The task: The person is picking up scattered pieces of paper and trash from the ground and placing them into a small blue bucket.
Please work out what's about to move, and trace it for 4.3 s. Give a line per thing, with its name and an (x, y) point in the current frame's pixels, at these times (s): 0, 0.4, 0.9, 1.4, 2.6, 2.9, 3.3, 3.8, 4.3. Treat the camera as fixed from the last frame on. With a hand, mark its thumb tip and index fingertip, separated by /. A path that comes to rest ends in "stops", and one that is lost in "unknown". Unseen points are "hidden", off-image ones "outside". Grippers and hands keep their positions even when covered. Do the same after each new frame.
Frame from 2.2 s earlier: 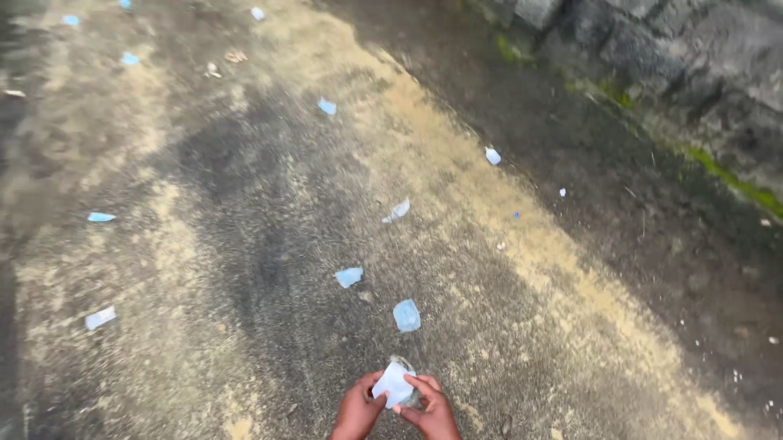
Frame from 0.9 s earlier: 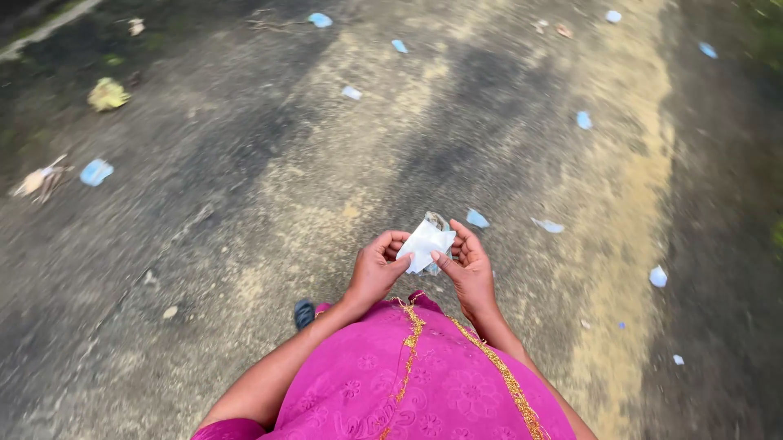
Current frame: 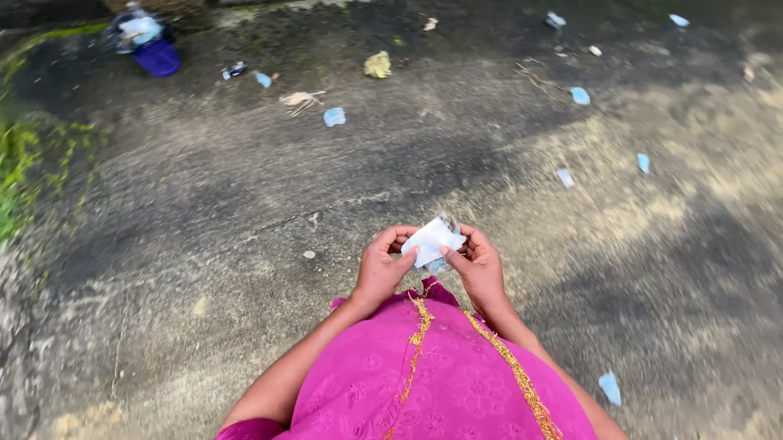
bunch of white paper and plastic scraps: (432, 242) (402, 167) (375, 119) (271, 73) outside outside outside outside outside
left hand: (417, 249)/(417, 232) (390, 179)/(387, 164) (368, 135)/(359, 123) (265, 86)/(257, 77) outside outside outside outside outside
right hand: (443, 249)/(449, 226) (415, 171)/(413, 154) (384, 124)/(380, 114) (287, 81)/(285, 73) outside outside outside outside outside

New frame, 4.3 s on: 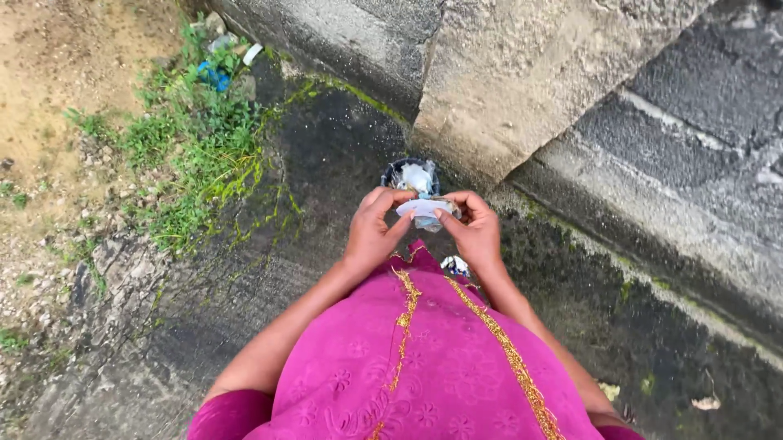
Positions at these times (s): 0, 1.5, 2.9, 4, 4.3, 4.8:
bunch of white paper and plastic scraps: (425, 211) (415, 87) (486, 163) hidden hidden hidden
left hand: (411, 215)/(410, 196) (416, 95)/(424, 77) (561, 263)/(623, 218) (462, 319)/(533, 357) (459, 372)/(525, 429) outside
right hand: (436, 213)/(441, 202) (434, 169)/(460, 160) (571, 223)/(622, 224) (504, 307)/(541, 359) (497, 347)/(515, 370) outside

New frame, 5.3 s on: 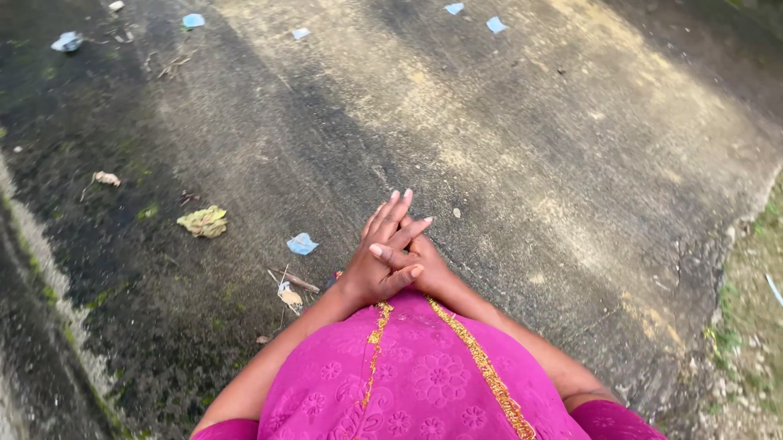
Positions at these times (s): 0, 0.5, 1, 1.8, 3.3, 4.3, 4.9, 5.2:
left hand: (422, 269)/(427, 219) (389, 161)/(405, 128) (422, 99)/(435, 76) (496, 14)/outside outside outside outside outside
right hand: (376, 249)/(380, 211) (356, 146)/(372, 121) (390, 89)/(401, 73) (464, 13)/(474, 2) outside outside outside outside

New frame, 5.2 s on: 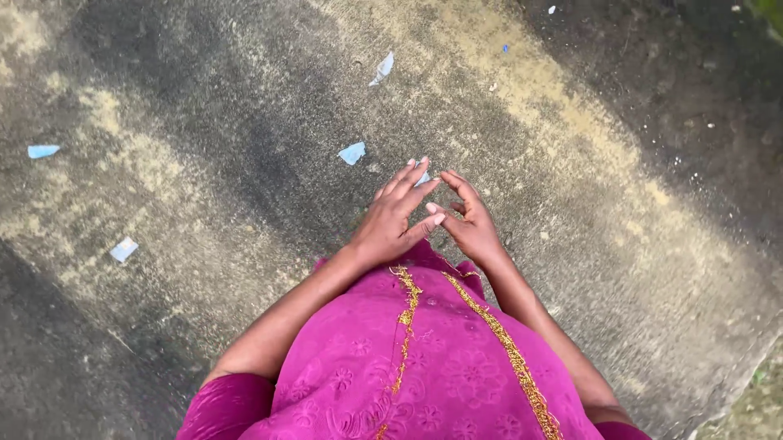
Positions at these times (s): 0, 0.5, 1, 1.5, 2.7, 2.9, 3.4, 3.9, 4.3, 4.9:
squarish light blue plastic sachet: (422, 178) (422, 178) (422, 178) (422, 178) (417, 177) (417, 185) (410, 183) (374, 163) (363, 164) (341, 163)
left hand: (440, 219)/(434, 179) (415, 180)/(411, 147) (378, 151)/(374, 124) (410, 146)/(399, 133) (410, 162)/(403, 151) (403, 156)/(397, 144) (388, 154)/(381, 143) (372, 161)/(367, 142) (355, 159)/(353, 155) (332, 159)/(330, 157)
right hand: (431, 209)/(442, 172) (411, 180)/(420, 149) (385, 163)/(390, 136) (423, 166)/(430, 154) (419, 187)/(425, 185) (419, 197)/(426, 194) (408, 193)/(413, 194) (375, 159)/(375, 154) (363, 159)/(364, 155) (347, 156)/(355, 154)

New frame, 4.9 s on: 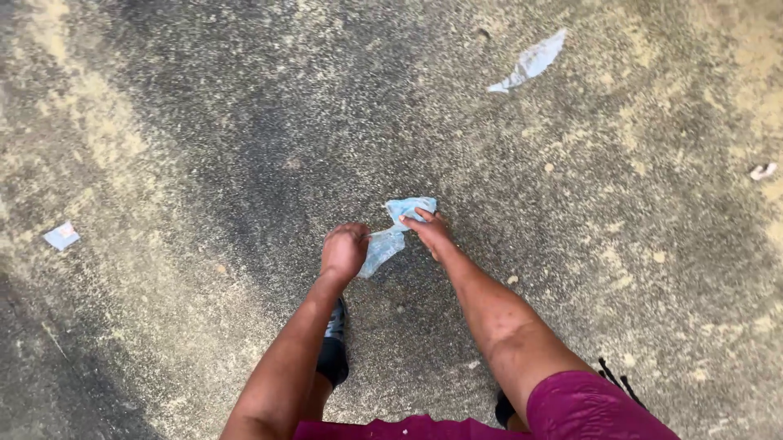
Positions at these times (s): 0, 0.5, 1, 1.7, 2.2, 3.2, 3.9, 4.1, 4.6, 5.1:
squarish light blue plastic sachet: (380, 251) (369, 250) (352, 352) hidden hidden hidden hidden hidden hidden hidden
triangular light blue plastic scrap: (411, 210) (387, 214) (374, 306) hidden hidden hidden hidden hidden hidden hidden
left hand: (367, 239)/(366, 233) (351, 237)/(350, 234) (317, 327)/(316, 327) unknown
right hand: (401, 219)/(418, 208) (403, 223)/(410, 210) (422, 326)/(424, 313) unknown

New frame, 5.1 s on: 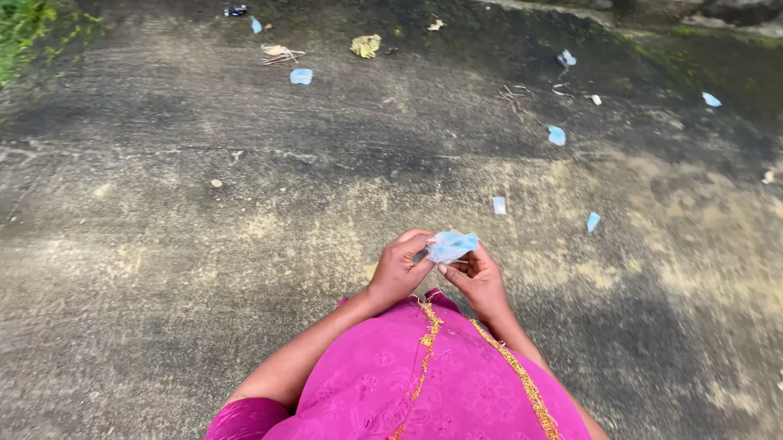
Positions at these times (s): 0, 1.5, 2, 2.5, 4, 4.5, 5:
squarish light blue plastic sachet: (450, 247) (382, 85) (316, 28) outside outside outside outside
triangular light blue plastic scrap: (453, 244) (382, 81) (316, 25) outside outside outside outside
left hand: (433, 256)/(439, 242) (382, 82)/(376, 80) (314, 21)/(303, 7) outside outside outside outside
right hand: (442, 269)/(451, 238) (378, 92)/(376, 81) (324, 31)/(318, 18) (259, 1)/outside outside outside outside

